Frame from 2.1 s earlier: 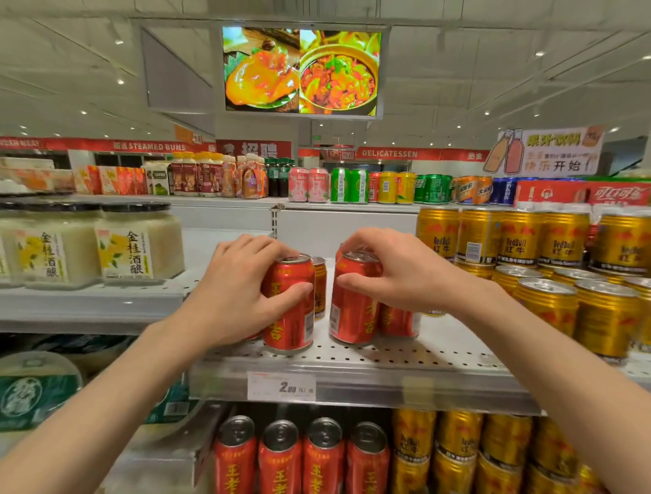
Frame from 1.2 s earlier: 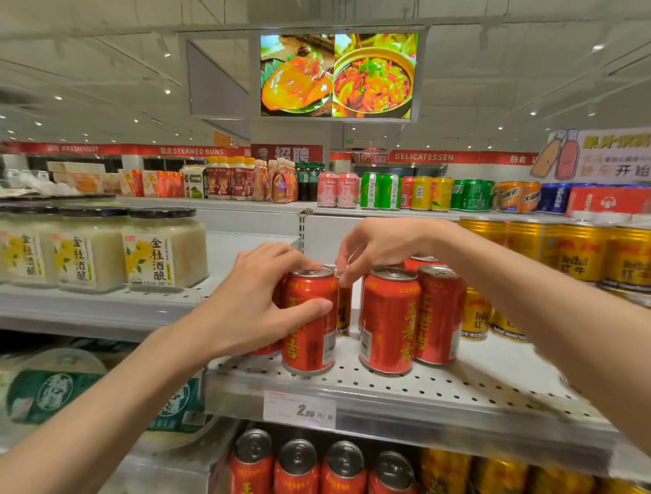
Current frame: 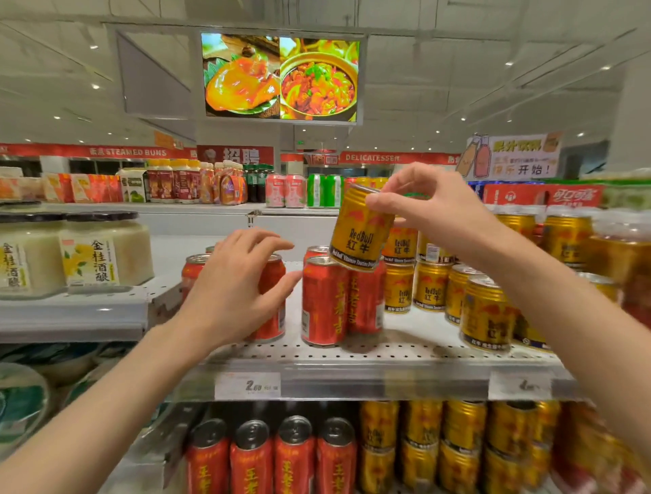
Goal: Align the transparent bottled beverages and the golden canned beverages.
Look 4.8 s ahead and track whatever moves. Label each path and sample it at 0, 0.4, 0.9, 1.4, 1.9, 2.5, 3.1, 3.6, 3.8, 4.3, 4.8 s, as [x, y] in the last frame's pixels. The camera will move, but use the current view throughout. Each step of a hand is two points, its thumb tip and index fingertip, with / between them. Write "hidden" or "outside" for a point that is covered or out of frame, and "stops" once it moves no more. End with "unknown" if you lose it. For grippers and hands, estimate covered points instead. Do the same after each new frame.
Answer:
red herbal tea can: [197, 280] [197, 280] [197, 280] [197, 280] [197, 280] [197, 280] [197, 280] [197, 280] [197, 280] [199, 302] [198, 301]
red herbal tea can: [264, 298] [264, 298] [264, 298] [264, 298] [264, 298] [264, 298] [264, 298] [264, 298] [264, 298] [257, 298] [249, 302]
gold Red Bull can: [362, 227] [440, 294] [436, 305] [438, 298] stops
left hand: [301, 274]/[291, 248] [362, 296]/[354, 261] [350, 303]/[351, 254] [352, 301]/[339, 253] [327, 299]/[319, 251] [241, 435]/[238, 402] [185, 435]/[186, 404] [183, 318]/[185, 284] [212, 291]/[204, 244] [206, 286]/[205, 261] [204, 286]/[203, 258]
right hand: [370, 195]/[381, 197] [434, 276]/[446, 266] [429, 314]/[432, 268] [373, 284]/[375, 244] [358, 292]/[368, 245] [374, 444]/[374, 418] [294, 450]/[297, 429] [268, 304]/[275, 286] [234, 268]/[249, 251] [241, 279]/[251, 262] [237, 276]/[248, 266]

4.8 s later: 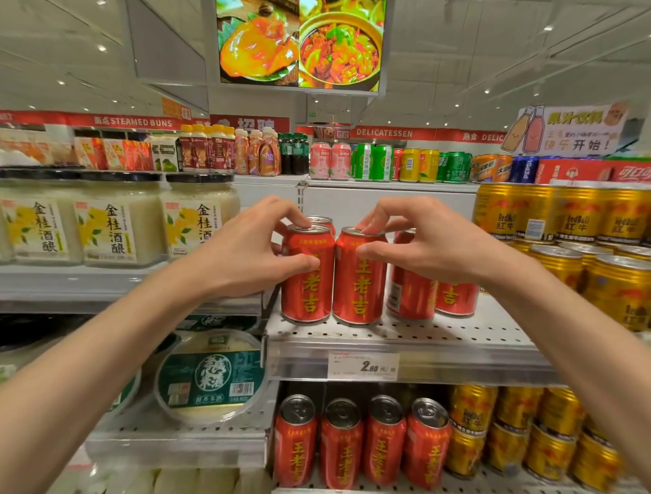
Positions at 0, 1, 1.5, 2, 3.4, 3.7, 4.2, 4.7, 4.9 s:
red herbal tea can: [457, 285] [457, 285] [457, 285] [457, 273] [471, 282] stops
red herbal tea can: [416, 228] [416, 228] [416, 228] [416, 228] [416, 228] [416, 228] [416, 228] [409, 231] [389, 228]
left hand: [321, 258]/[311, 228] [379, 257]/[367, 229] [410, 253]/[389, 217] [441, 267]/[418, 231] [340, 221]/[326, 219] [341, 214]/[330, 209] [339, 214]/[341, 224] [326, 218]/[334, 210] [325, 219]/[333, 210]
right hand: [358, 248]/[365, 237] [415, 231]/[423, 241] [444, 212]/[428, 240] [456, 246]/[466, 229] [404, 233]/[409, 242] [407, 231]/[408, 242] [417, 197]/[411, 201] [404, 222]/[405, 217] [382, 218]/[383, 215]

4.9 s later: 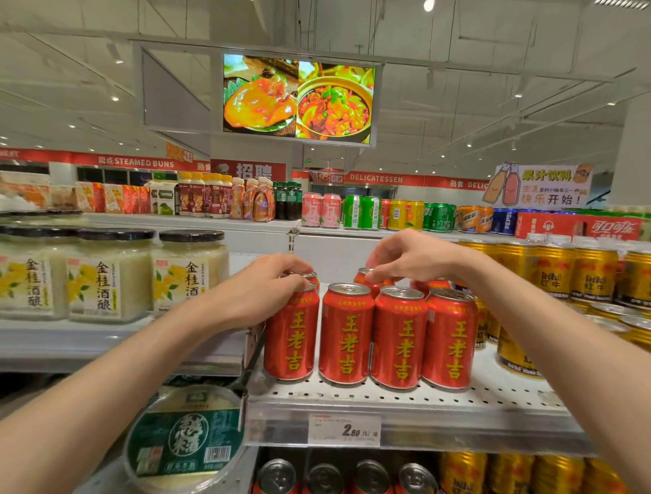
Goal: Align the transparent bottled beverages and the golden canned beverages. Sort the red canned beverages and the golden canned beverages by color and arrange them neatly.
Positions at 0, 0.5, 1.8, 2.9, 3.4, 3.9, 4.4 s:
red herbal tea can: [372, 283] [343, 280] stops
red herbal tea can: [435, 287] [435, 287] [385, 284] stops
left hand: [309, 275]/[318, 266] [308, 272]/[316, 270] [350, 276]/[348, 277] [363, 329]/[349, 281] [362, 333]/[349, 278] [363, 362]/[360, 306] outside
right hand: [365, 273]/[367, 270] [345, 264]/[343, 261] [376, 275]/[381, 271] [410, 330]/[405, 282] [434, 330]/[431, 282] [465, 369]/[482, 307] outside

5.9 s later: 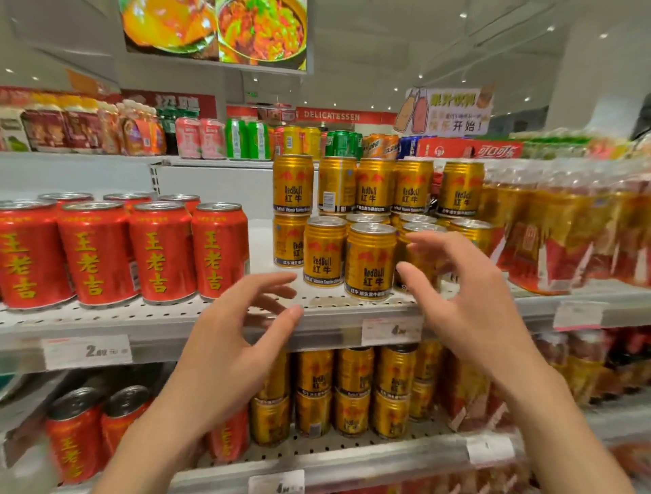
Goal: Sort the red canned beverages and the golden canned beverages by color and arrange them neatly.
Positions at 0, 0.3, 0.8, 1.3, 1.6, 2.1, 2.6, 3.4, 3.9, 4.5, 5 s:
gold Red Bull can: [324, 251] [325, 251] [317, 257] [303, 264] [301, 263] [297, 263] [298, 266] [301, 261] stops
gold Red Bull can: [370, 261] [370, 262] [370, 262] [370, 262] [369, 263] [351, 196] [297, 194] stops
gold Red Bull can: [366, 220] [366, 220] [366, 220] [366, 220] [366, 220] [366, 220] [366, 220] [369, 246] [353, 255] [352, 262] [352, 262]
left hand: [299, 311]/[300, 277] [330, 255]/[316, 212] [330, 250]/[320, 216] [317, 256]/[305, 219] [316, 257]/[304, 220] [312, 259]/[279, 210] [308, 258]/[259, 209] [314, 261]/[285, 212] [312, 269]/[295, 216] [310, 268]/[291, 216] [312, 268]/[287, 216]
right hand: [400, 268]/[403, 241] [379, 238]/[364, 233] [382, 236]/[364, 235] [369, 246]/[366, 234] [365, 247]/[365, 230] [356, 169]/[360, 159] [291, 168]/[298, 152] [354, 234]/[365, 221] [348, 239]/[361, 230] [364, 221]/[363, 203] [411, 252]/[404, 220]

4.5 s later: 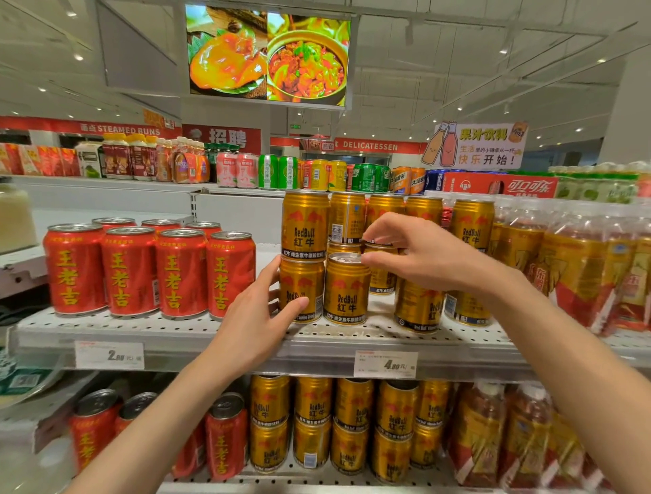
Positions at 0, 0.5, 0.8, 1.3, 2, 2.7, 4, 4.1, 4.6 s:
gold Red Bull can: [419, 299] [425, 297] [404, 296] [394, 293] [399, 293] [398, 294] [398, 292] [399, 291] [401, 296]
gold Red Bull can: [468, 300] [468, 300] [468, 300] [468, 300] [500, 293] [520, 297] [503, 301] [503, 301] [511, 297]
gold Red Bull can: hidden hidden hidden [424, 276] [424, 276] [424, 276] [445, 294] stops
left hand: [307, 296]/[293, 247] [308, 296]/[290, 246] [309, 295]/[291, 246] [308, 296]/[290, 246] [326, 295]/[312, 270] [427, 289]/[411, 260] [419, 284]/[412, 252] [419, 285]/[414, 251] [467, 297]/[451, 256]
right hand: [360, 255]/[362, 238] [407, 288]/[403, 256] [388, 288]/[395, 265] [387, 297]/[396, 257] [466, 272]/[469, 252] [471, 286]/[476, 259] [443, 285]/[453, 269] [442, 287]/[452, 269] [484, 282]/[466, 252]

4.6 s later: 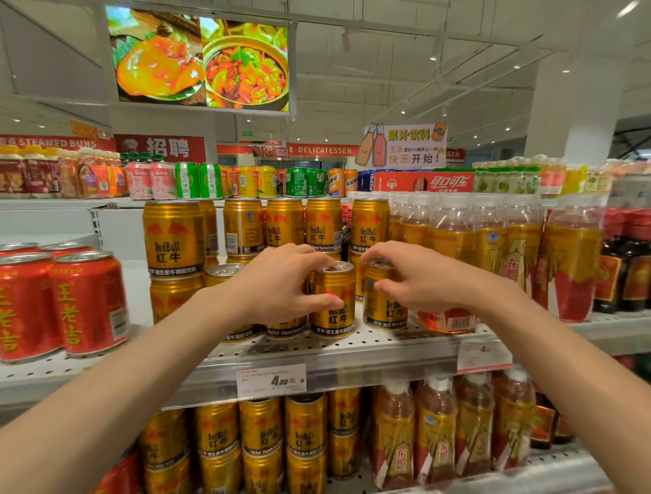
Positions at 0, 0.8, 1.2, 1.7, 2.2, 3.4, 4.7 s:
left hand: [348, 300]/[341, 257] [340, 293]/[337, 255] [222, 289]/[214, 276] [198, 310]/[158, 256] [198, 314]/[155, 259] [201, 317]/[155, 259] outside/[178, 475]
right hand: [371, 281]/[356, 253] [363, 292]/[356, 256] [310, 284]/[309, 258] [264, 297]/[260, 257] [313, 283]/[317, 254] [290, 299]/[298, 247] outside

